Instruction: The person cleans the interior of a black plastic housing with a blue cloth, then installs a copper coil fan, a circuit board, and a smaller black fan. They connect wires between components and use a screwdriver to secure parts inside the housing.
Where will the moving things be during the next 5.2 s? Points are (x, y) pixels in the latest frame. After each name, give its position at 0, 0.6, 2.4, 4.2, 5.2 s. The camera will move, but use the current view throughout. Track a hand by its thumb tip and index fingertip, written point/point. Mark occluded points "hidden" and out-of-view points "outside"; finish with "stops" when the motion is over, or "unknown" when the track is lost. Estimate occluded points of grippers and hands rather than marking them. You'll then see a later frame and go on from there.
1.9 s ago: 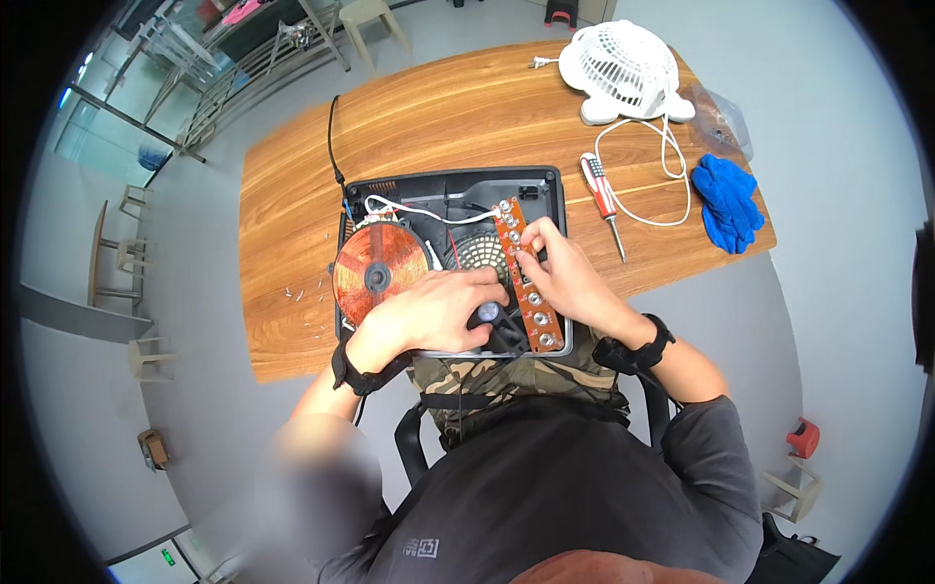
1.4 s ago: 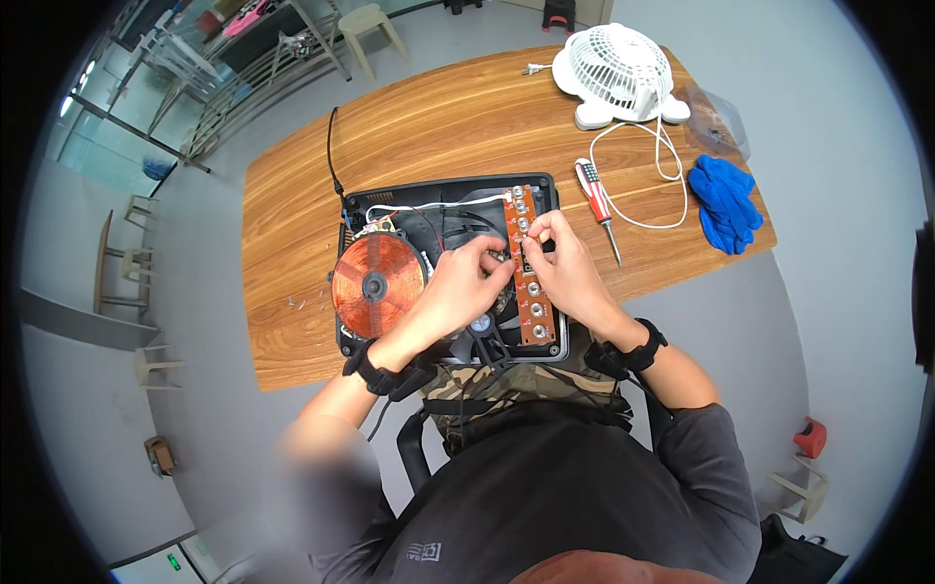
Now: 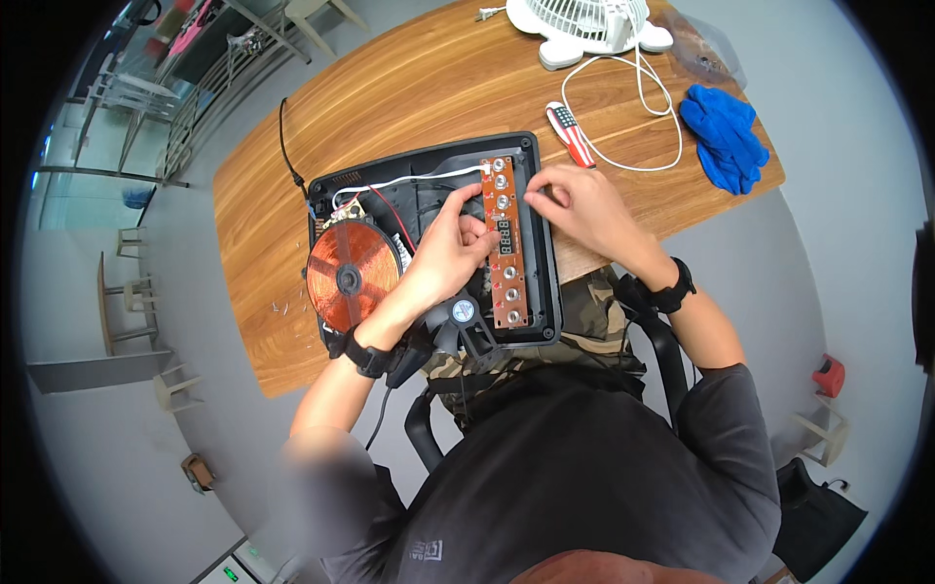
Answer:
long brown display circuit board: (504, 242) (505, 217) (518, 205) (524, 254) (506, 254)
left hand: (496, 237)/(482, 192) (496, 249)/(484, 191) (500, 250)/(490, 193) (503, 290)/(496, 266) (480, 288)/(480, 254)
right hand: (532, 201)/(540, 191) (524, 214)/(527, 203) (530, 219)/(529, 186) (530, 222)/(521, 182) (540, 270)/(529, 196)

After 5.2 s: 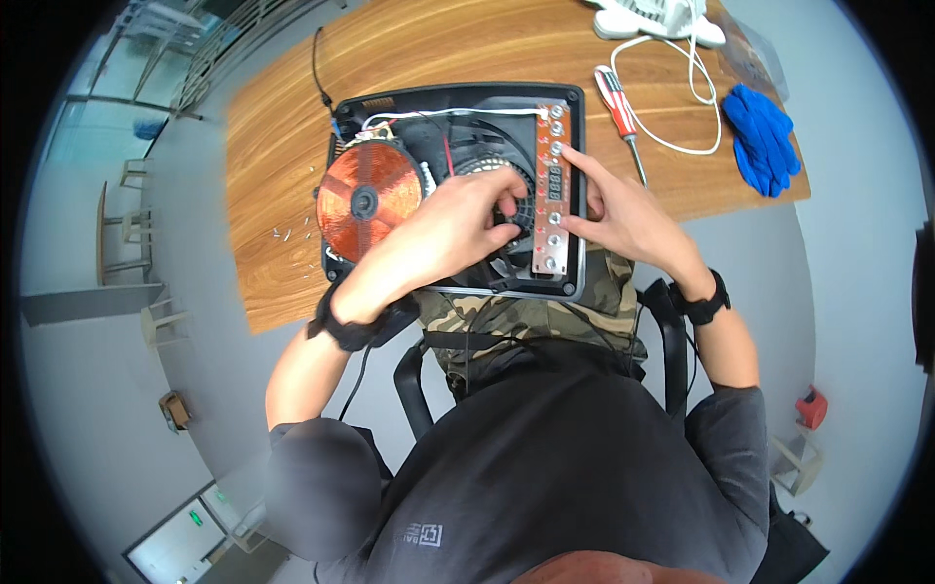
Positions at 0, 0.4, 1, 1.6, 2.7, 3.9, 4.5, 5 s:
long brown display circuit board: (552, 187) (555, 190) (553, 213) stops
round copper coil: (367, 201) (367, 201) (376, 203) (382, 193) (364, 156) (371, 173) (360, 179) (360, 179)
small black cooling fan: (479, 272) (479, 272) (479, 272) (479, 272) (485, 242) (497, 232) (493, 210) (494, 208)
left hand: (504, 233)/(510, 197) (312, 228)/(308, 230) (331, 200)/(328, 215) (328, 186)/(334, 199) (312, 167)/(327, 174) (318, 173)/(325, 186) (451, 243)/(426, 234) (509, 236)/(481, 212)
right hand: (568, 226)/(567, 150) (547, 153)/(563, 155) (418, 175)/(456, 165) (420, 162)/(445, 158) (487, 273)/(486, 194) (477, 214)/(492, 175) (491, 173)/(501, 153) (493, 178)/(501, 147)

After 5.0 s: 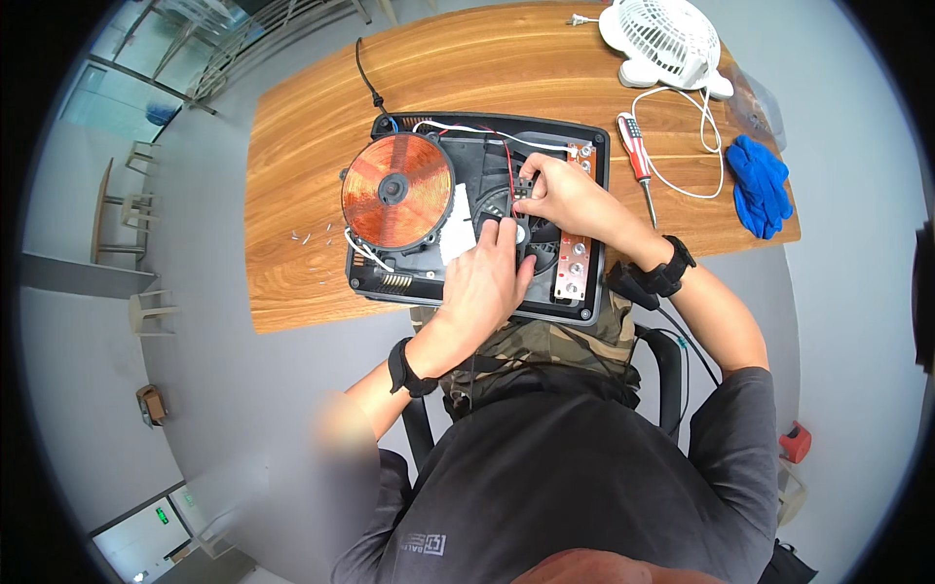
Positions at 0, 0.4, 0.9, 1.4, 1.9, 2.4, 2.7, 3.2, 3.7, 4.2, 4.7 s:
round copper coil: (396, 190) (396, 190) (396, 190) (396, 190) (396, 190) (396, 190) (396, 190) (396, 190) (396, 190) (400, 186) (433, 149)
small black cooling fan: (519, 234) (523, 232) (523, 234) (523, 231) (516, 228) (516, 229) (516, 229) (514, 229) (510, 231) (500, 242) (500, 242)
left hand: (530, 261)/(508, 236) (531, 254)/(510, 234) (530, 254)/(513, 237) (529, 250)/(514, 237) (531, 254)/(520, 234) (506, 256)/(515, 231) (494, 266)/(508, 244) (493, 265)/(502, 254) (396, 225)/(388, 229) (355, 193)/(348, 210) (372, 137)/(380, 154)
right hand: (519, 206)/(529, 178) (525, 201)/(540, 188) (531, 203)/(546, 195) (533, 199)/(547, 193) (544, 192)/(556, 184) (549, 211)/(540, 200) (545, 217)/(539, 203) (538, 271)/(535, 263) (524, 249)/(528, 240) (442, 167)/(466, 168) (486, 123)/(498, 135)

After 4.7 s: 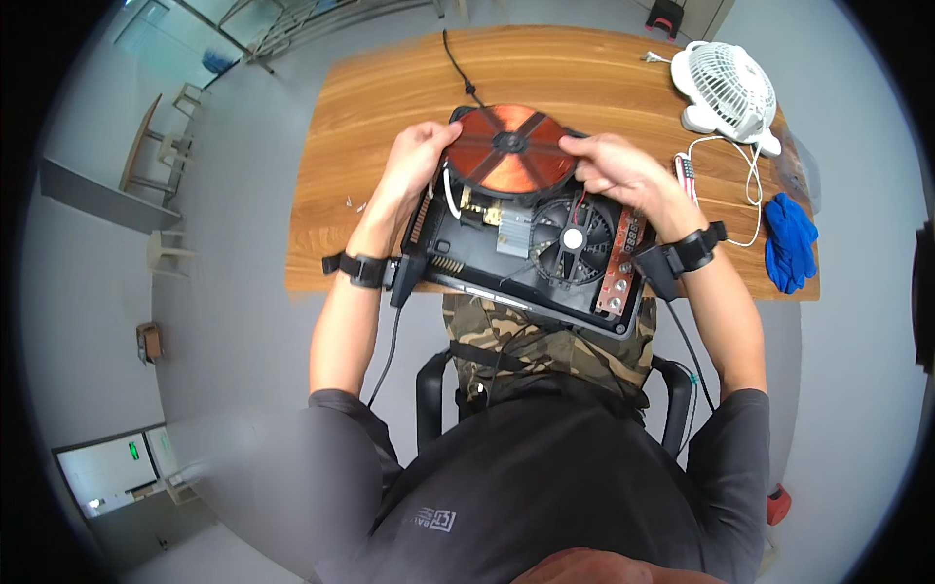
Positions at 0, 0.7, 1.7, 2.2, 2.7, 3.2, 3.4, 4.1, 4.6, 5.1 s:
round copper coil: (510, 147) (542, 171) (571, 201) (570, 202) (578, 195) (576, 188) (575, 188) (529, 184) stops
yellow circuit board with heatsink: (491, 210) (491, 210) (496, 185) (496, 188) (494, 196) (486, 210) (486, 213) (491, 221) (496, 223) (500, 225)
left hand: (454, 122)/(458, 140) (470, 188)/(475, 199) (472, 209)/(469, 206) (470, 208)/(458, 203) (484, 196)/(465, 198) (448, 163)/(443, 171) (441, 201)/(430, 197) (490, 264)/(498, 228) (499, 261)/(506, 221) (490, 261)/(503, 224)
right hand: (563, 136)/(571, 149) (598, 164)/(610, 181) (626, 197)/(617, 202) (626, 191)/(623, 201) (635, 184)/(630, 183) (625, 159)/(613, 163) (612, 156)/(599, 171) (596, 154)/(590, 164) stops

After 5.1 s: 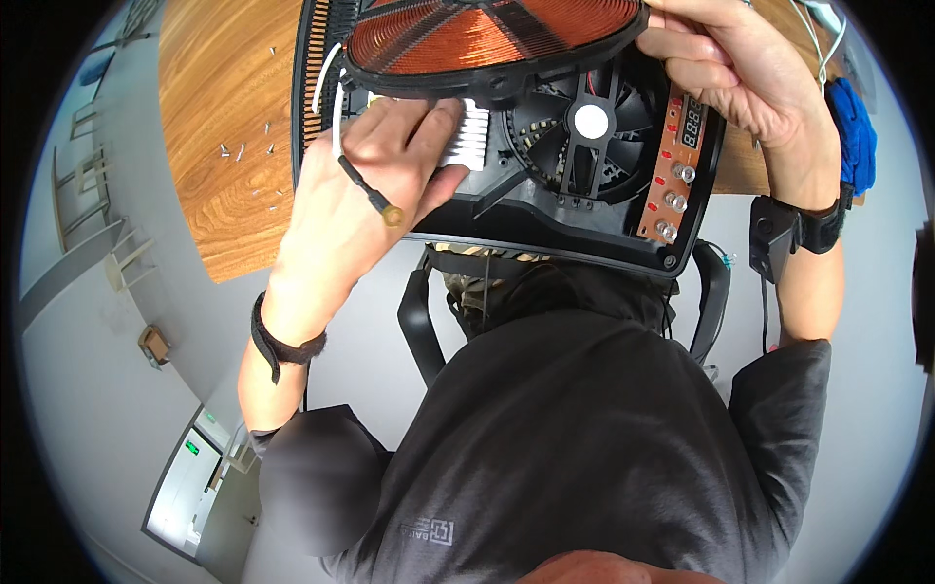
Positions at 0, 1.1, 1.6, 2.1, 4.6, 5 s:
round copper coil: (489, 32) hidden (300, 64) hidden hidden hidden

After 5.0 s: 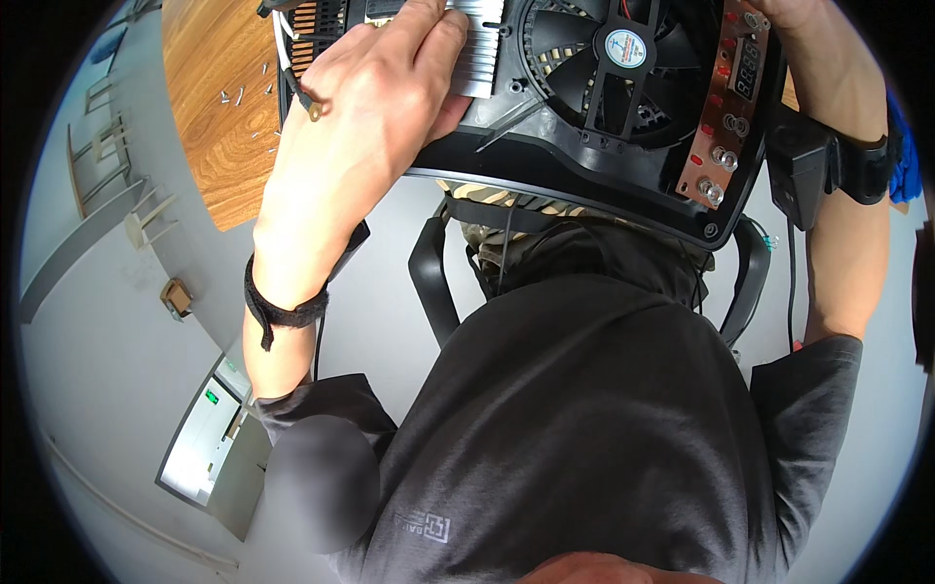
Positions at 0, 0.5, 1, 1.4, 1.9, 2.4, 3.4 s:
yellow circuit board with heatsink: (446, 23) (445, 22) (439, 14) (441, 7) outside outside outside
left hand: (451, 96)/(458, 16) (439, 93)/(449, 17) (445, 97)/(451, 32) (459, 90)/(466, 26) (454, 78)/(459, 22) (454, 77)/(466, 16) (344, 55)/(404, 11)

